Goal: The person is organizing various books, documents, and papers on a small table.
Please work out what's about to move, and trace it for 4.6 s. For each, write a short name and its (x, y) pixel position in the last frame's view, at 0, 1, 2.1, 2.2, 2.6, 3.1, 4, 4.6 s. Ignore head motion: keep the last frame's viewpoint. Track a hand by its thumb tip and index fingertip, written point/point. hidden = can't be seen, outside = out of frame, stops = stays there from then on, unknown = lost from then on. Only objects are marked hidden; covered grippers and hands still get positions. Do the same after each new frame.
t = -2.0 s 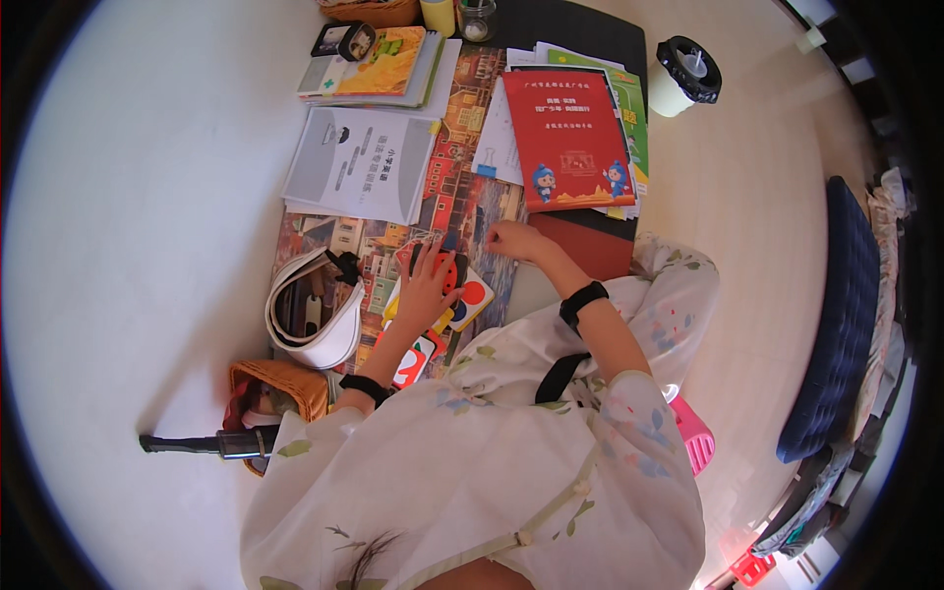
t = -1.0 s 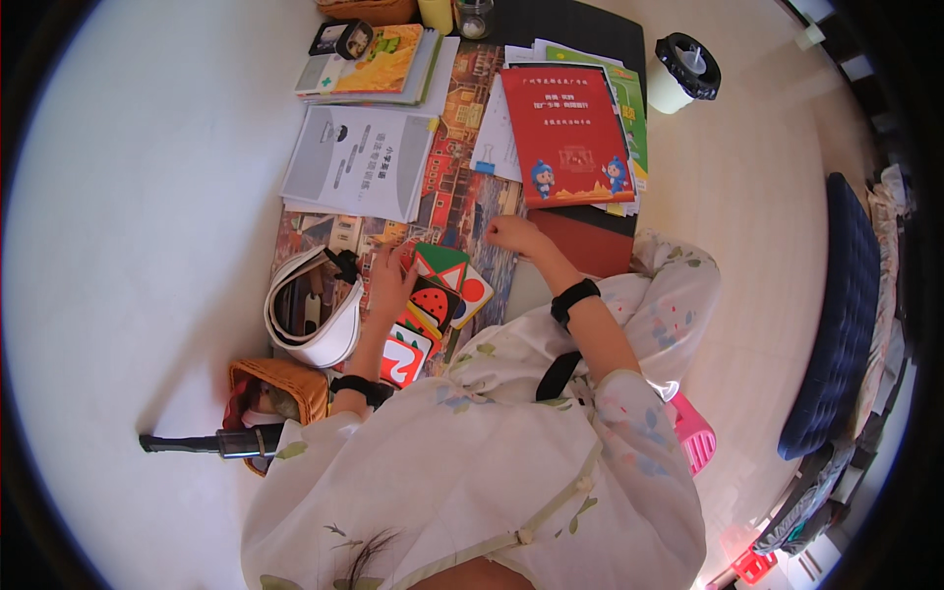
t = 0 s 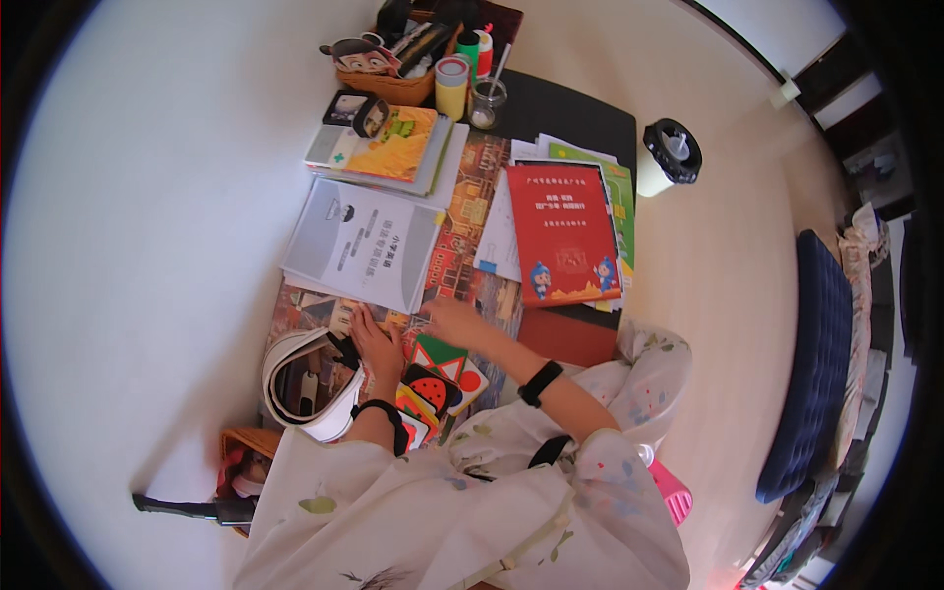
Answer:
red booklet: (563, 232) (563, 232) (569, 230) (563, 230) (557, 231) (562, 230) (490, 219) (362, 257)
left hand: (389, 319)/(364, 302) (402, 325)/(385, 301) (389, 318)/(370, 292) (386, 313)/(369, 291) (400, 322)/(395, 325) (400, 323)/(397, 324) (407, 325)/(403, 326) (413, 327)/(408, 322)
right hand: (426, 326)/(427, 310) (408, 308)/(395, 279) (550, 240)/(563, 220) (566, 237)/(584, 220) (578, 263)/(607, 241) (580, 266)/(617, 246) (549, 219)/(551, 202) (395, 207)/(385, 187)

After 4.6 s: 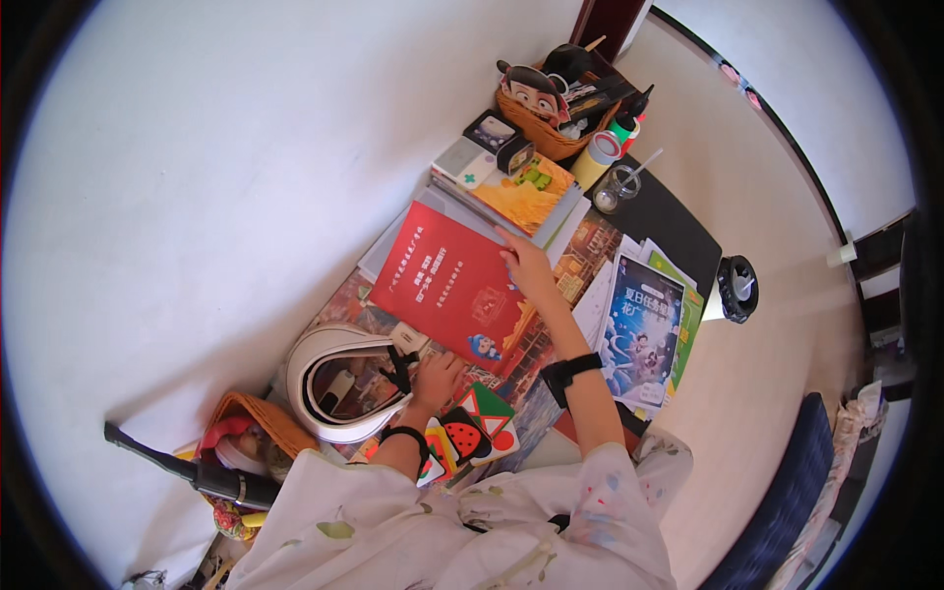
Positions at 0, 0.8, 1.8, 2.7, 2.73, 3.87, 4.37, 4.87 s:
red booklet: (451, 285) (451, 291) (448, 265) stops
blue illustrated booklet: (639, 333) (639, 333) (639, 333) (639, 333) (639, 333) (635, 335) (637, 339) (655, 362)
white sheet with printed table: hidden hidden hidden hidden hidden hidden (593, 305) (627, 283)
right hand: (502, 252)/(501, 228) (504, 333)/(508, 333) (496, 313)/(499, 309) (604, 302)/(594, 311) (617, 305)/(605, 316) (622, 384)/(613, 394) (631, 389)/(621, 395) (660, 415)/(664, 411)

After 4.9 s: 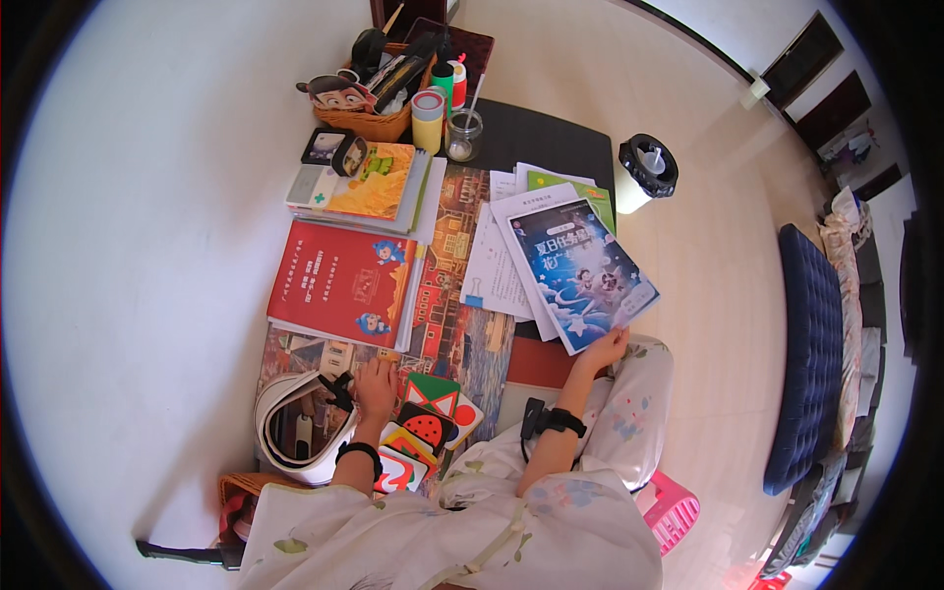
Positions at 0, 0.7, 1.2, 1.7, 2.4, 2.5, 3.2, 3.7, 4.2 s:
blue illustrated booklet: (583, 274) (567, 231) (387, 249) (346, 287) stops
white sheet with printed table: (519, 214) (517, 264) (558, 259) stops
right hand: (618, 322)/(622, 316) (594, 301)/(599, 294) (469, 282)/(467, 273) (411, 281)/(410, 273) (405, 296)/(421, 272) (405, 298)/(424, 272) (489, 287)/(495, 279) (565, 311)/(600, 310) (581, 310)/(587, 309)

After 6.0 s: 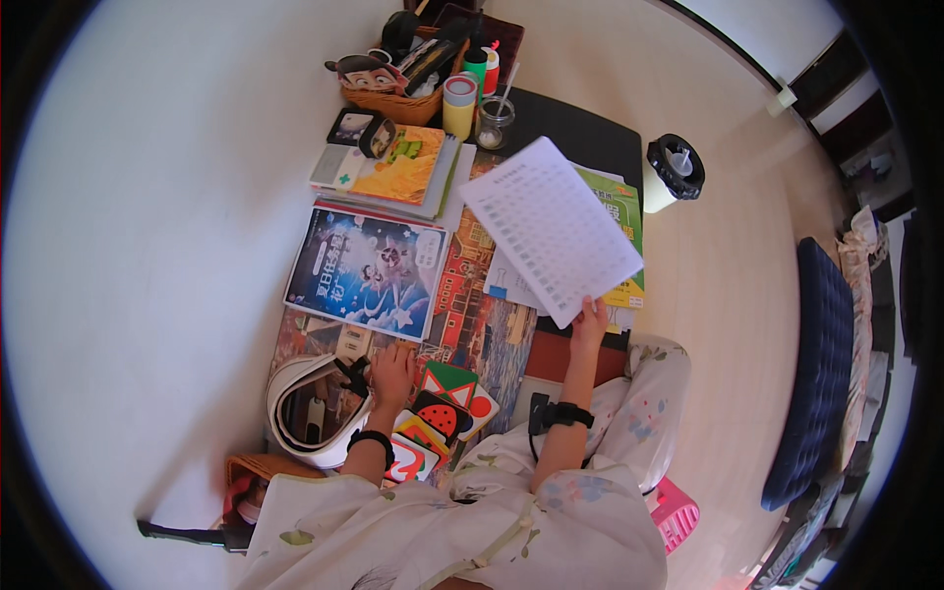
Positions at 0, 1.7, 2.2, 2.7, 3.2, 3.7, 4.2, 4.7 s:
white sheet with printed table: (550, 230) (369, 271) stops
right hand: (587, 292)/(592, 284) (432, 285)/(446, 271) (358, 344)/(352, 334) (356, 332)/(346, 311) (394, 296)/(400, 273) (424, 310)/(442, 277) (533, 284)/(531, 272) (569, 295)/(556, 291)

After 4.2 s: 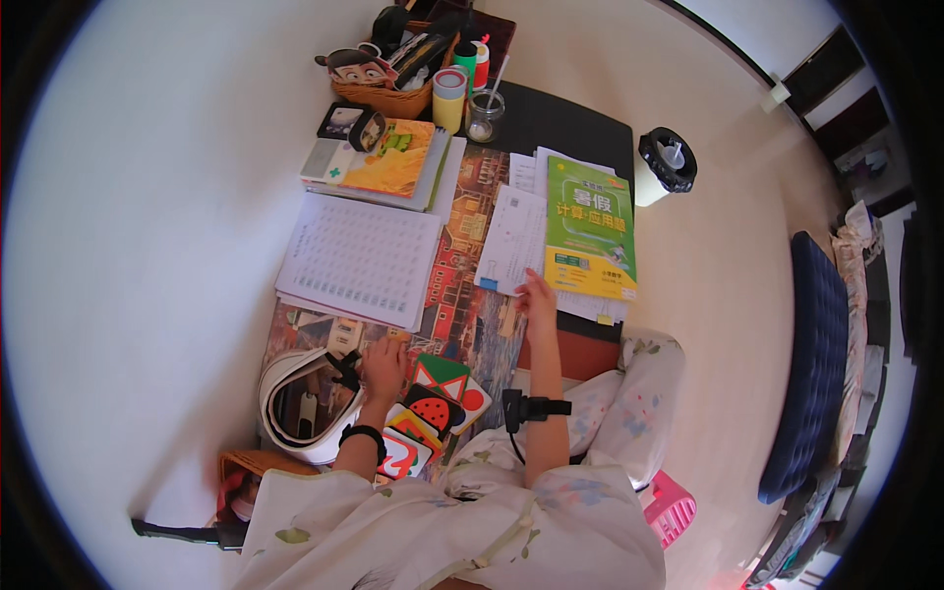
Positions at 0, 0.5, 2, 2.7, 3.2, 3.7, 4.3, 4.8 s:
right hand: (524, 276)/(522, 264) (562, 287)/(548, 284) (517, 283)/(500, 284) (514, 276)/(502, 267) (544, 267)/(529, 247) (498, 268)/(484, 250) (558, 277)/(550, 277) (597, 302)/(599, 306)

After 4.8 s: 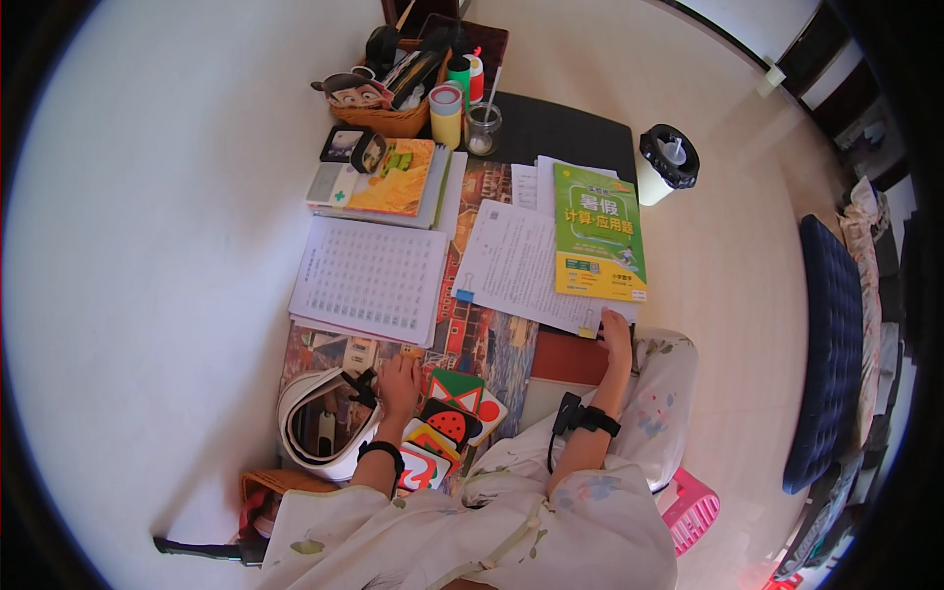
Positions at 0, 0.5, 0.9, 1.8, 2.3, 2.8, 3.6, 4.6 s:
papers with blue and yellow binder clips: (527, 267) (525, 266) (518, 262) (519, 259) (524, 247) (482, 253) (443, 236) (370, 275)
green and yellow workbook: (599, 232) (599, 232) (599, 232) (599, 232) (598, 228) (580, 222) stops
right hand: (606, 305)/(608, 309) (595, 315)/(611, 311) (582, 316)/(585, 312) (594, 300)/(591, 297) (602, 301)/(601, 302) (569, 295)/(559, 291) (523, 282)/(510, 277) (422, 297)/(416, 303)

